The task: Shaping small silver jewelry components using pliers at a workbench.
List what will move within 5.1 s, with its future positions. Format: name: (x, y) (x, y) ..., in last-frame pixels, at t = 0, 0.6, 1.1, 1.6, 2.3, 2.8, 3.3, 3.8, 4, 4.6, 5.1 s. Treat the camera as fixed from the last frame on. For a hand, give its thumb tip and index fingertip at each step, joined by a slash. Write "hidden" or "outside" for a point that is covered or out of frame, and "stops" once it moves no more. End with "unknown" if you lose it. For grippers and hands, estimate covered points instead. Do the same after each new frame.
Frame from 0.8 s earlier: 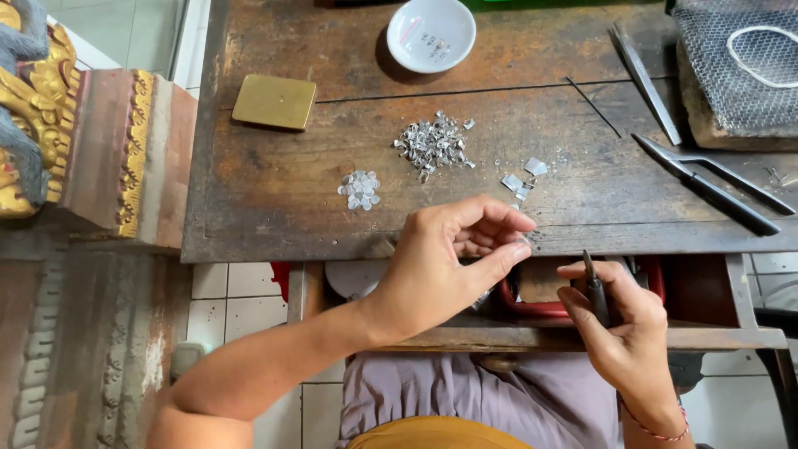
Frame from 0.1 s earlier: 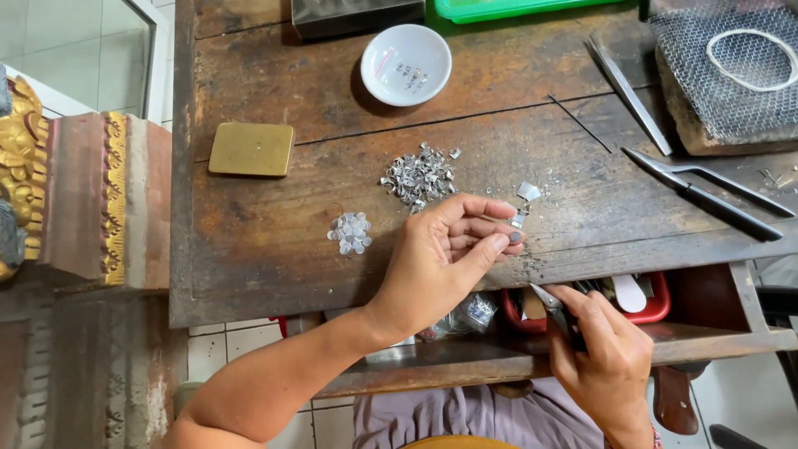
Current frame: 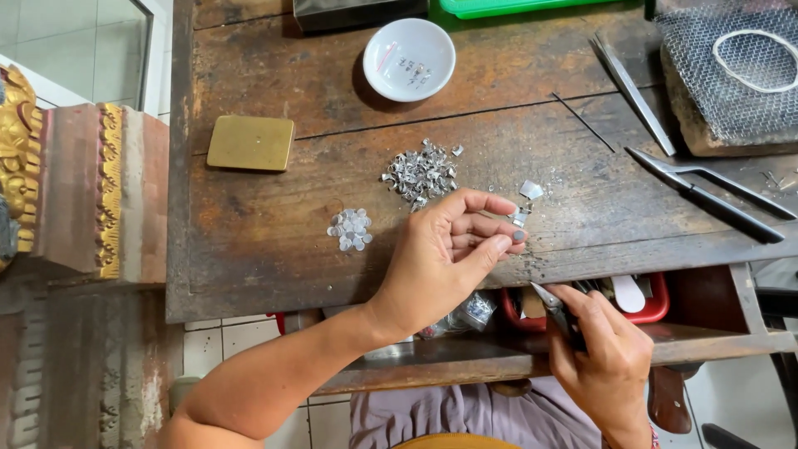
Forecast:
small black-handled pliers: (560, 314) (563, 315) (562, 314) (562, 313) (599, 317) (568, 315) (566, 319) (567, 322) stops
small round silver disc: (519, 236) (530, 260) (523, 252) (527, 259) (534, 267) (536, 284) (536, 286) (537, 288) stops
left hand: (510, 240)/(513, 216) (527, 264)/(526, 258) (517, 257)/(518, 237) (527, 266)/(525, 253) (532, 275)/(529, 253) (536, 291)/(529, 266) (538, 295)/(527, 270) (540, 296)/(528, 270) (536, 296)/(528, 272) (537, 297)/(529, 265) (531, 298)/(524, 258)
right hand: (562, 309)/(552, 287) (563, 311)/(553, 287) (560, 307)/(554, 289) (561, 308)/(554, 288) (571, 306)/(585, 290) (558, 305)/(556, 276) (565, 312)/(554, 281) (574, 328)/(555, 285) (572, 327)/(554, 286) (568, 333)/(555, 292) (563, 334)/(553, 291)

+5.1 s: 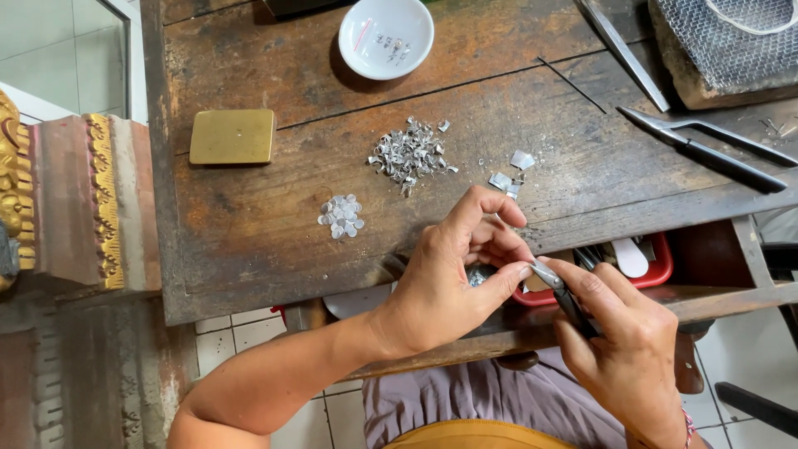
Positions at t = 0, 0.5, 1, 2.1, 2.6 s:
small black-handled pliers: (565, 297) (563, 296) (562, 294) (590, 302) (537, 300)
small round silver disc: (530, 263) (529, 262) (527, 258) (512, 228) (507, 211)
left hand: (526, 269)/(515, 228) (524, 265)/(511, 232) (524, 263)/(508, 230) (505, 230)/(496, 203) (500, 218)/(490, 194)
right hand: (563, 303)/(550, 261) (556, 304)/(548, 260) (553, 301)/(547, 258) (583, 302)/(563, 260) (532, 297)/(516, 266)

